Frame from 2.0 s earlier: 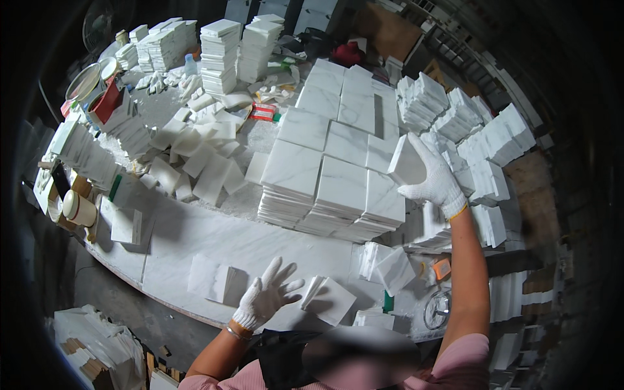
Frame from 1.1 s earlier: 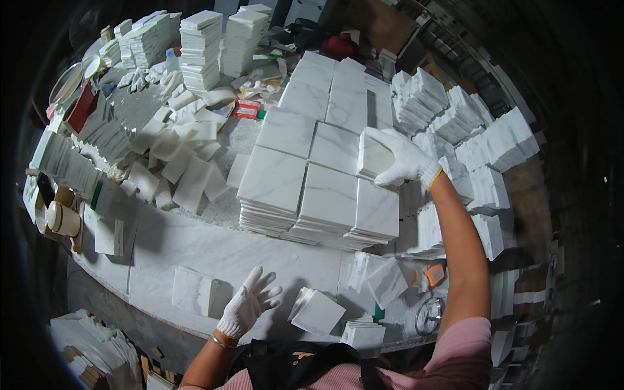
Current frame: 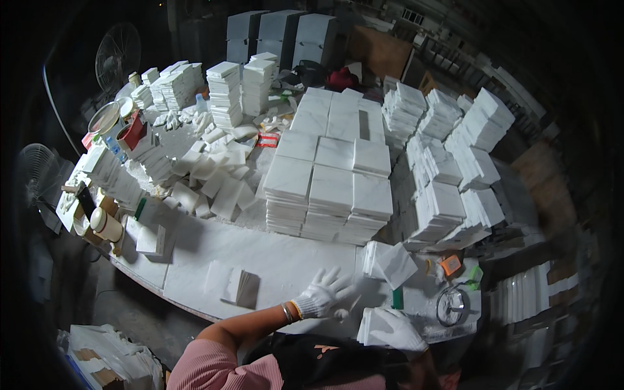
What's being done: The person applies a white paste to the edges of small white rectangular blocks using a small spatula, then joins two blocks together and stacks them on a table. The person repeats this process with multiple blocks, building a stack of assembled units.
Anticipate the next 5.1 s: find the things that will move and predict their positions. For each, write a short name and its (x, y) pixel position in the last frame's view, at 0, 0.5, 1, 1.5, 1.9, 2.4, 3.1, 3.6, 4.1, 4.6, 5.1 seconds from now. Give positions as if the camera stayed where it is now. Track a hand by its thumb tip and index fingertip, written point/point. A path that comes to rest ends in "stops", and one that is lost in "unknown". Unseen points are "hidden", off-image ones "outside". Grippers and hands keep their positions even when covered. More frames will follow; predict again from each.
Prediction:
white marble tile: (378, 328) (378, 328) (378, 328) (378, 328) (378, 328) (391, 319) (332, 308) (332, 300) (327, 187) (332, 152) (335, 153)
white marble tile: (337, 298) (337, 298) (337, 298) (337, 298) (337, 298) (343, 298) (323, 304) hidden hidden hidden hidden
left hand: (343, 313)/(354, 285) (303, 336)/(317, 320) (278, 330)/(281, 314) (290, 331)/(295, 308) (314, 327)/(327, 292) (338, 321)/(355, 277) (316, 282)/(346, 287) (318, 277)/(339, 278) (312, 190)/(314, 173) (258, 186)/(259, 175) (259, 209)/(261, 199)
right hand: (373, 334)/(378, 309) (371, 344)/(380, 325) (388, 349)/(406, 324) (390, 347)/(405, 310) (379, 344)/(383, 306) (381, 344)/(400, 298) (329, 329)/(337, 282) (333, 318)/(327, 272) (335, 220)/(326, 161) (339, 173)/(330, 130) (340, 175)/(331, 136)

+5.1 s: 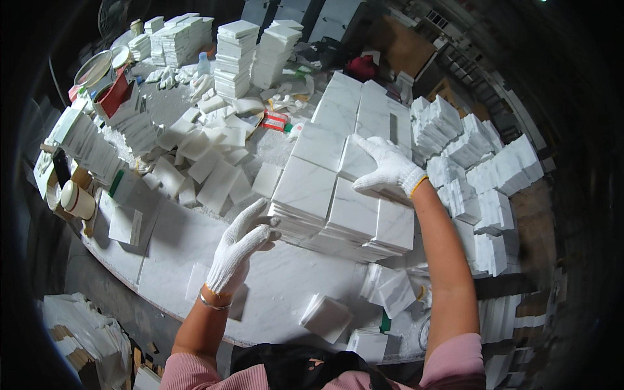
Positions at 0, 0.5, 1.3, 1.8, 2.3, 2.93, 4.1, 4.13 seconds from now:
white marble tile: (370, 346) (370, 346) (370, 346) (370, 346) (370, 346) (373, 345) (326, 325) (327, 326)
left hand: (263, 226)/(263, 204) (257, 249)/(257, 226) (294, 317)/(296, 294) (281, 335)/(288, 303) (276, 335)/(280, 303) (310, 331)/(340, 300) (296, 300)/(336, 309) (297, 300)/(340, 310)
right hand: (358, 188)/(356, 138) (373, 191)/(369, 150) (375, 369)/(385, 343) (364, 360)/(381, 326) (365, 364)/(379, 328) (357, 362)/(381, 323) (346, 356)/(372, 302) (366, 356)/(387, 299)

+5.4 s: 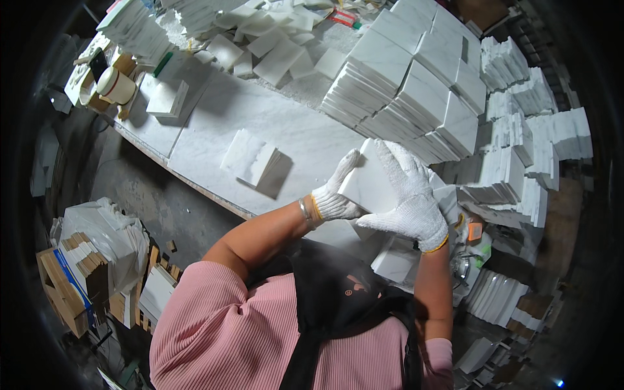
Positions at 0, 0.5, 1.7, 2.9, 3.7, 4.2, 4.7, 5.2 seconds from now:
white marble tile: (369, 180) (366, 178) (395, 24) (401, 28) stops
white marble tile: (395, 261) (395, 261) (395, 261) (395, 261) (395, 261) (409, 258) (372, 226) (376, 207)
white marble tile: hidden hidden (366, 210) (366, 210) (366, 210) (386, 212) (361, 216) hidden
left hand: (353, 145)/(389, 160) (357, 149)/(379, 160) (381, 19)/(381, 19) (314, 166)/(315, 154) (341, 227)/(373, 196) (373, 236)/(395, 191) (363, 197)/(378, 210) (370, 186)/(381, 188)
right hand: (365, 217)/(381, 144) (366, 209)/(380, 139) (437, 191)/(469, 156) (402, 279)/(415, 262) (383, 273)/(397, 237) (383, 276)/(430, 241) (359, 252)/(396, 203) (371, 232)/(395, 175)

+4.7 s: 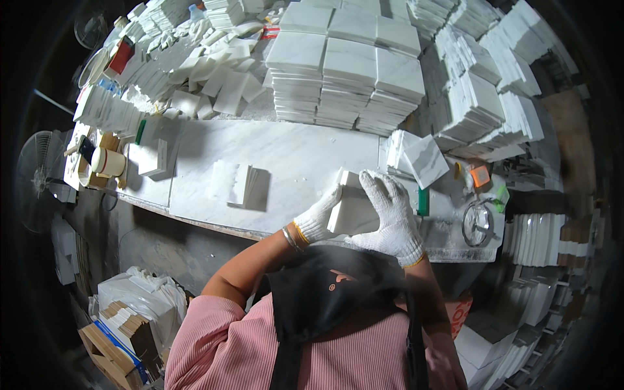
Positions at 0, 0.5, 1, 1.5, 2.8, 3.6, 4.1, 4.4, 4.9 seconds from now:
white marble tile: (355, 205) (350, 185) (407, 72) (398, 68) hidden (402, 67) stops
white marble tile: hidden hidden (400, 230) (400, 230) (400, 230) (397, 227) (343, 210) (336, 205) (338, 60)
white marble tile: hidden hidden (352, 197) (352, 197) (352, 197) (339, 206) (334, 205) hidden hidden
left hand: (338, 181)/(363, 190) (339, 168)/(357, 168) (329, 161)/(348, 155) (314, 169)/(331, 165) (341, 220)/(363, 176) (307, 177)/(356, 187) (323, 188)/(353, 193) (324, 185)/(345, 186) (294, 120)/(318, 115)
right hand: (352, 234)/(364, 172) (353, 210)/(351, 147) (411, 103)/(398, 45) (408, 95)/(389, 48) (391, 253)/(402, 206) (388, 248)/(399, 204) (336, 237)/(345, 180) (334, 231)/(335, 169) (348, 98)/(332, 29)

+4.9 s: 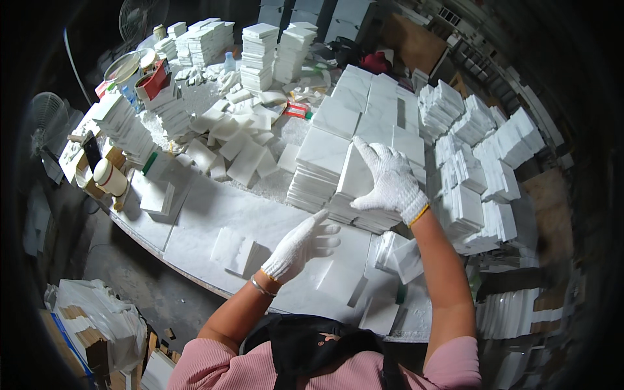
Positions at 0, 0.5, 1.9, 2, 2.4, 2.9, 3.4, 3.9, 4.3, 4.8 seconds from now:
white marble tile: (380, 315) (380, 315) (380, 315) (380, 315) (391, 312) (385, 310) (339, 295) (330, 282) (320, 233) (317, 147)
white marble tile: (340, 281) (340, 281) (340, 281) (340, 281) (340, 283) (346, 285) (330, 291) hidden hidden hidden
left hand: (309, 217)/(326, 211) (338, 197)/(332, 165) (286, 215)/(271, 184) (296, 256)/(294, 227) (327, 300)/(349, 264) (344, 285)/(348, 268) (322, 275)/(347, 282) (302, 256)/(342, 264) (300, 219)/(324, 215) (286, 161)/(285, 141)
right hand: (356, 204)/(357, 140) (362, 190)/(358, 147) (368, 331)/(377, 296) (369, 330)/(376, 296) (375, 334)/(401, 295) (362, 332)/(400, 291) (328, 320)/(352, 272) (336, 319)/(359, 256) (325, 261)/(320, 198) (323, 178)/(316, 124)

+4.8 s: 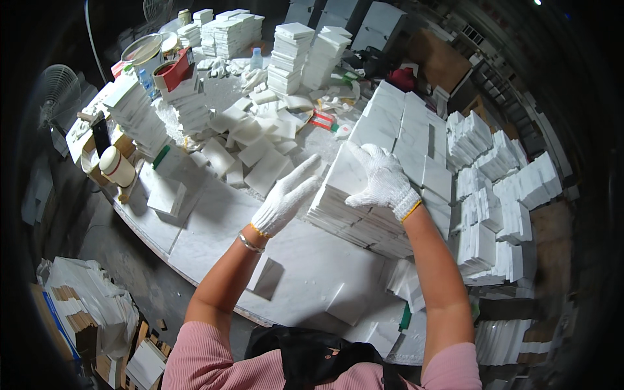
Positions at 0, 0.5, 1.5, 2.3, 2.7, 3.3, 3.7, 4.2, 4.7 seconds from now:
white marble tile: (380, 337) (380, 337) (380, 337) (384, 338) (359, 330) (334, 319) (380, 294) (442, 175) (434, 172)
white marble tile: (348, 303) (348, 303) (348, 303) (352, 303) (335, 312) (326, 314) hidden hidden hidden
left hand: (317, 183)/(316, 158) (330, 192)/(333, 161) (309, 313)/(319, 292) (342, 315)/(361, 277) (330, 301)/(353, 306) (324, 296)/(344, 300) (325, 285)/(355, 278) (308, 273)/(326, 266) (308, 264)/(322, 259)
right hand: (350, 202)/(349, 144) (367, 207)/(376, 166) (381, 359)/(405, 331) (369, 355)/(398, 324) (344, 350)/(380, 313) (330, 338)/(350, 300) (370, 316)/(394, 267) (438, 201)/(445, 152) (434, 197)/(431, 152)

